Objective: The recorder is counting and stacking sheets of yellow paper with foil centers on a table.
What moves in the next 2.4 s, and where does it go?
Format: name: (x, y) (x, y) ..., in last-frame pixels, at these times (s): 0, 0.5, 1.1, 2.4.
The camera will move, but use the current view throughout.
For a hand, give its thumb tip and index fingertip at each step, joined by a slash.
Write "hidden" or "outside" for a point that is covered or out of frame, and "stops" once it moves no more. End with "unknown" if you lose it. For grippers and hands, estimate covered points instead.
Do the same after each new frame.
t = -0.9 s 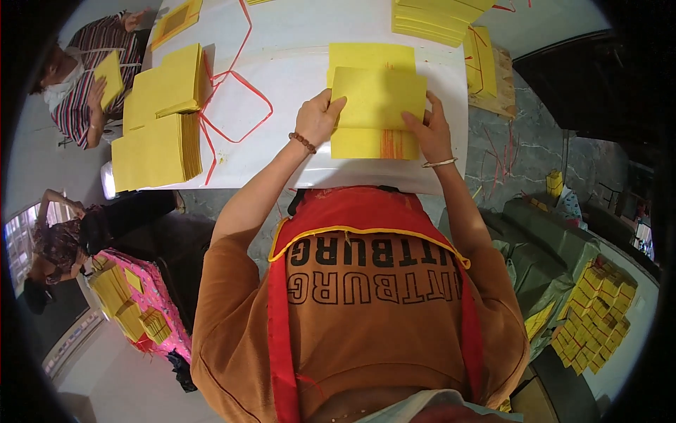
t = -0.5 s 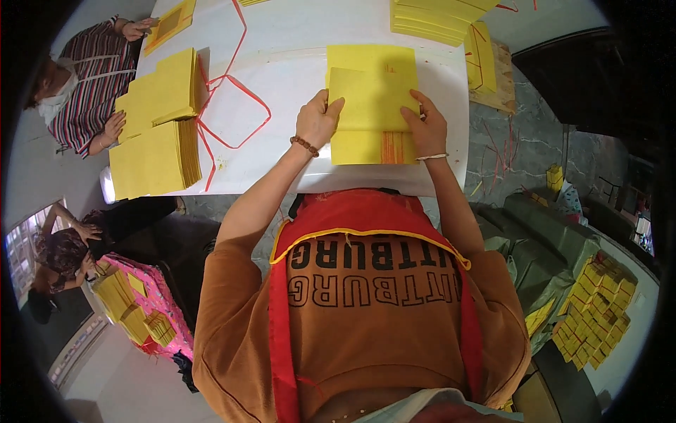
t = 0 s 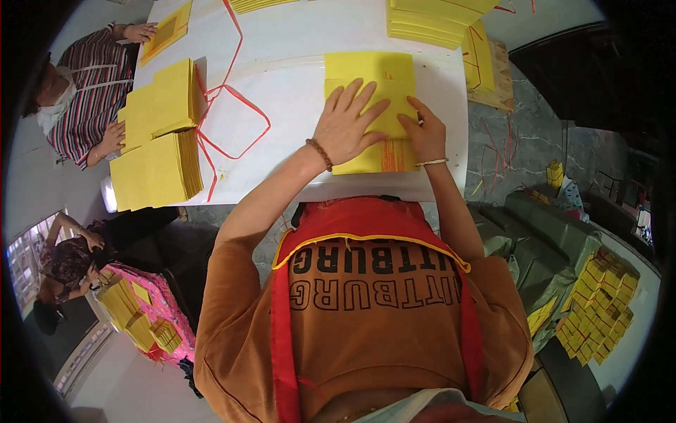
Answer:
folded bundle of yellow paper sheets: (370, 109) (371, 114) (373, 105) (344, 15)
left hand: (381, 134)/(385, 100) (382, 146)/(385, 109) (371, 122)/(384, 101) (355, 34)/(359, 16)
right hand: (401, 116)/(408, 100) (395, 135)/(410, 110) (422, 125)/(418, 112) (417, 131)/(424, 113)

